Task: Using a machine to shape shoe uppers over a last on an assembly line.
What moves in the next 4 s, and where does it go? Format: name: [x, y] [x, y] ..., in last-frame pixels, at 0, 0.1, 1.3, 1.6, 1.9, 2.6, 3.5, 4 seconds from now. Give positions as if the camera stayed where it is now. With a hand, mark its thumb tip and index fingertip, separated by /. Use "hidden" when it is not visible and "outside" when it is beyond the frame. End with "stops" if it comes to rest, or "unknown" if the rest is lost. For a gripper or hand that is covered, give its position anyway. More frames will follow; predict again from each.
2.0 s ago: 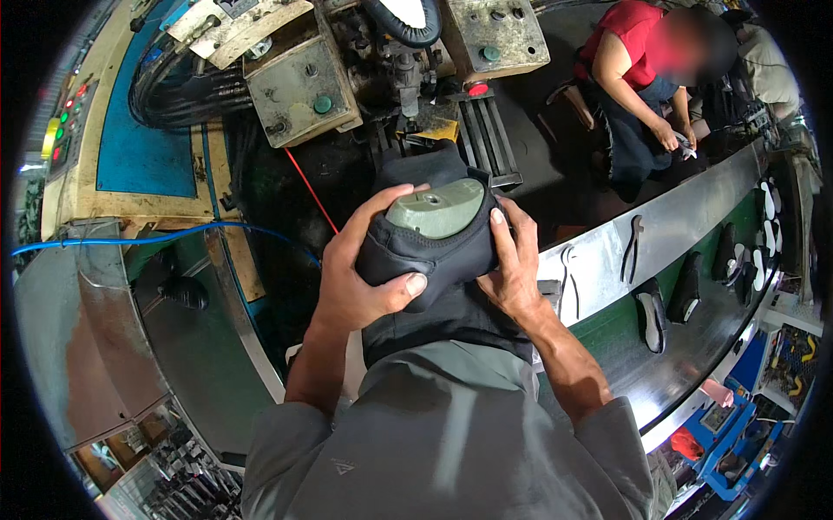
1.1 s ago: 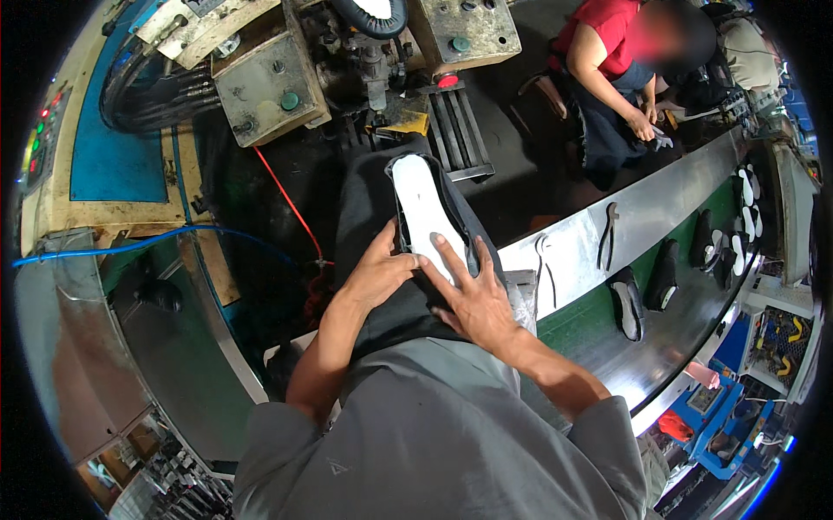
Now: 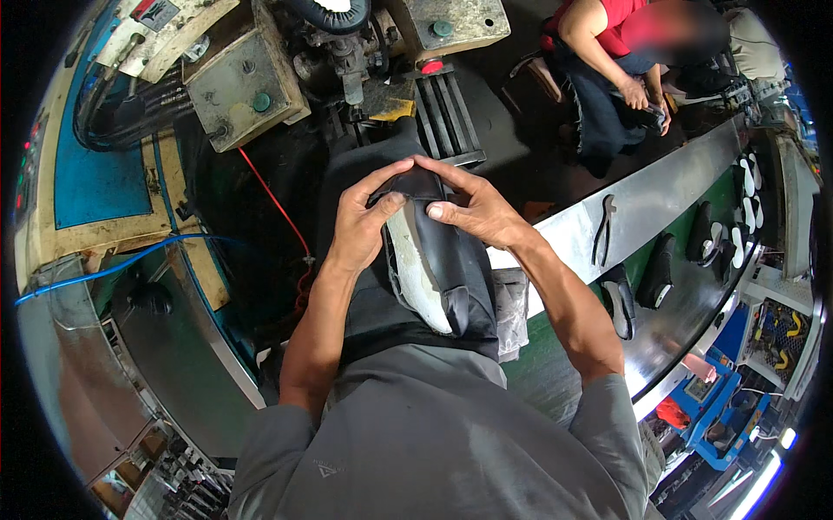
black shoe on last with white insole: [427, 253] [425, 254] [434, 250] [441, 230] [434, 227] [473, 74] outside outside
black shoe on last with white insole: [331, 12] [331, 12] [331, 12] [331, 12] [331, 12] outside [205, 232] [245, 243]
left hand: [405, 195]/[409, 164] [403, 197]/[407, 166] [426, 269]/[409, 225] [421, 254]/[421, 224] [394, 166]/[398, 159] outside [204, 258]/[258, 221] [244, 262]/[295, 230]
right hand: [427, 211]/[419, 159] [424, 214]/[415, 160] [437, 281]/[463, 219] [452, 311]/[436, 265] [448, 314]/[421, 277] [469, 186]/[472, 126] [306, 24]/outside [305, 31]/outside

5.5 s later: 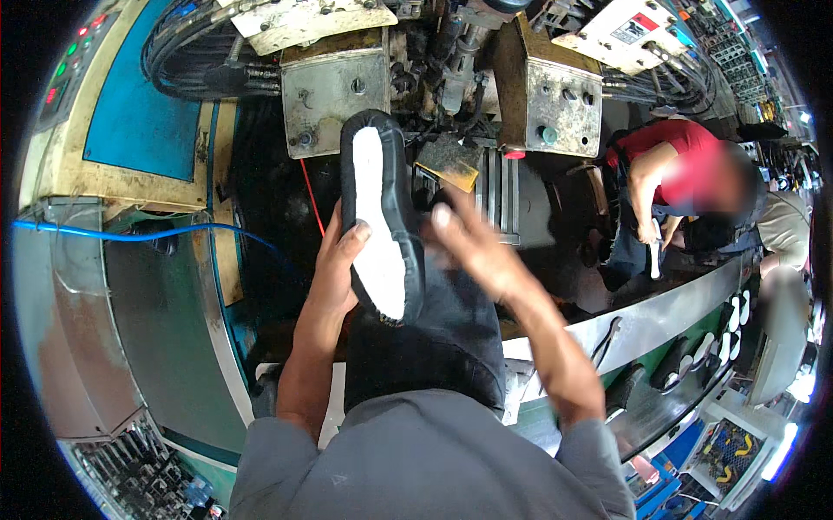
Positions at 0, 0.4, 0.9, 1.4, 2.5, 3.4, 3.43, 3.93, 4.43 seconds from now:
black shoe on last with white insole: [380, 218] [344, 283] [168, 266] [151, 253] stops
black shoe on last with white insole: hidden hidden hidden [582, 430] [533, 351] [470, 357] [471, 356] [470, 349] [475, 350]
left hand: [366, 230]/[368, 190] [332, 313]/[327, 269] [200, 277]/[188, 263] [450, 262]/[458, 246] [556, 306]/[558, 280] [463, 295]/[475, 282] [463, 296]/[475, 283] [459, 311]/[466, 276] [473, 292]/[485, 271]
right hand: [434, 211]/[443, 182] [378, 306]/[381, 286] [456, 331]/[453, 311] [573, 444]/[577, 443] [516, 359]/[544, 339] [462, 327]/[491, 290] [463, 327]/[491, 291] [473, 316]/[496, 288] [471, 317]/[496, 286]

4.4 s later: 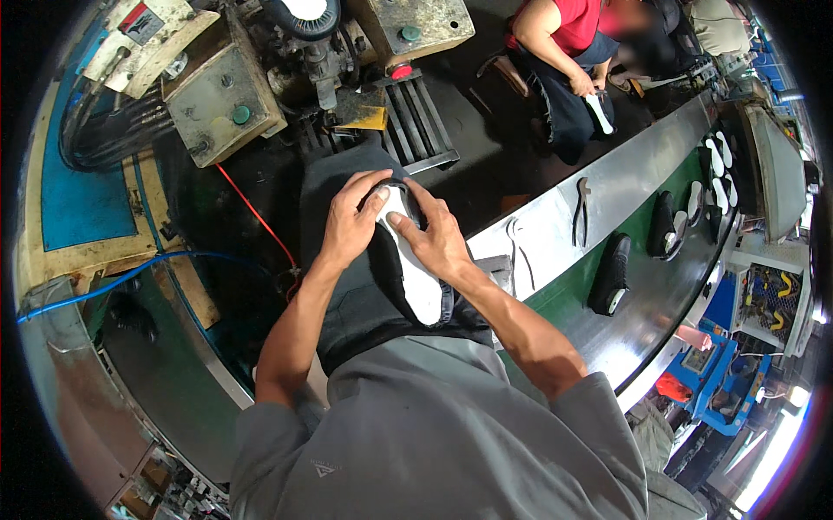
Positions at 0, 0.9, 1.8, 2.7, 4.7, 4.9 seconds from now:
black shoe on last with white insole: [305, 13] [305, 13] [305, 13] [241, 227] [301, 224] [240, 302]
black shoe on last with white insole: [415, 253] [420, 228] [465, 110] outside hidden outside
left hand: [384, 194]/[388, 170] [382, 172]/[385, 161] outside/[273, 5] [192, 233]/[243, 196] [284, 262]/[278, 216] [244, 309]/[239, 295]
right hand: [393, 220]/[409, 182] [422, 304]/[402, 259] [468, 208]/[462, 155] [283, 47]/[271, 2] [272, 132]/[285, 119] [337, 179]/[333, 169]

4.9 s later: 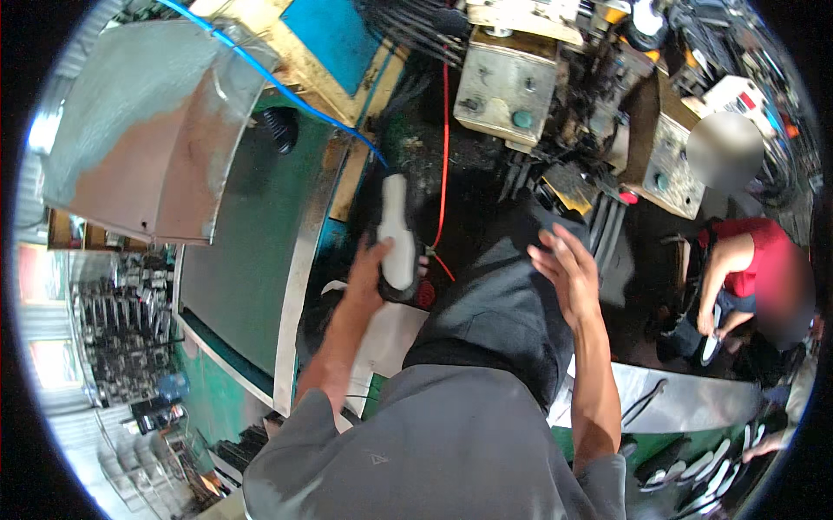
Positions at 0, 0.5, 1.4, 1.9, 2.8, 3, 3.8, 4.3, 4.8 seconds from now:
black shoe on last with white insole: [396, 237] [342, 193] [278, 142] stops
black shoe on last with white insole: hidden hidden [602, 461] [669, 398] [582, 349] [579, 346] [602, 347] [604, 339] [609, 346]
left hand: [394, 244]/[392, 229] [335, 172]/[335, 159] [571, 299]/[578, 294] [616, 346]/[624, 335] [545, 323]/[547, 293] [529, 317]/[544, 299] [573, 276]/[579, 259] [571, 258]/[574, 256] [578, 291]/[587, 271]
right hand: [561, 240]/[554, 227] [606, 329]/[605, 320] [584, 456]/[583, 458] [589, 395]/[630, 375] [569, 349]/[574, 334] [567, 348]/[568, 334] [575, 333]/[584, 316] [582, 299]/[591, 284] [553, 308]/[592, 283]

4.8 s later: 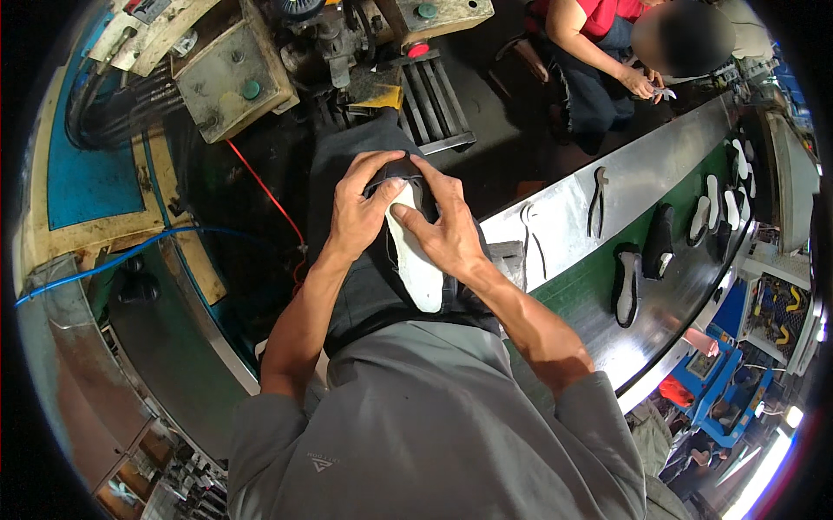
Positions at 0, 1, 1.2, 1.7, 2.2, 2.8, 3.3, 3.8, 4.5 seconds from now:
black shoe on last with white insole: [299, 8] [299, 8] [299, 8] [299, 8] [299, 8] [299, 8] outside [138, 80] [240, 137]
black shoe on last with white insole: [415, 238] [429, 235] [422, 233] [424, 208] [415, 203] [412, 197] [444, 41] outside outside
left hand: [402, 181]/[399, 154] [407, 185]/[405, 154] [418, 215]/[399, 177] [410, 236]/[409, 202] [377, 150]/[378, 149] [368, 159]/[368, 152] outside [153, 182]/[214, 125] [242, 193]/[270, 162]
right hand: [395, 217]/[417, 159] [413, 201]/[430, 155] [426, 230]/[441, 191] [436, 288]/[421, 236] [434, 285]/[410, 247] [429, 282]/[405, 239] [444, 154]/[441, 89] outside [280, 3]/outside

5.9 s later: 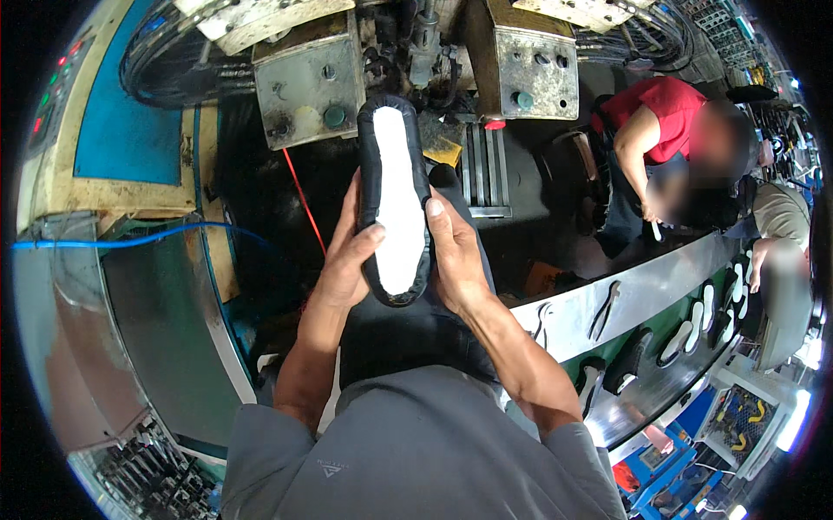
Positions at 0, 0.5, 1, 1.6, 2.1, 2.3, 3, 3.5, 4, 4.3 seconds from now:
black shoe on last with white insole: [394, 201] [292, 296] [145, 247] stops
black shoe on last with white insole: [588, 385] hidden hidden [573, 387] [560, 361] [530, 332] [461, 277] [464, 267] [491, 264] [502, 264]
left hand: [382, 229]/[367, 168] [289, 299]/[283, 276] [205, 245]/[203, 229] [388, 231]/[392, 220] [573, 318]/[590, 294] [542, 264]/[553, 250] [429, 235]/[434, 205] [436, 208]/[434, 203] [410, 155]/[406, 153] [430, 151]/[420, 151]
right hand: [433, 201]/[415, 184] [339, 318]/[338, 272] [500, 287]/[497, 270] [557, 405]/[585, 402] [547, 368]/[554, 358] [510, 349]/[531, 314] [455, 344]/[448, 312] [464, 340]/[450, 306] [476, 332]/[478, 293] [481, 329]/[492, 289]

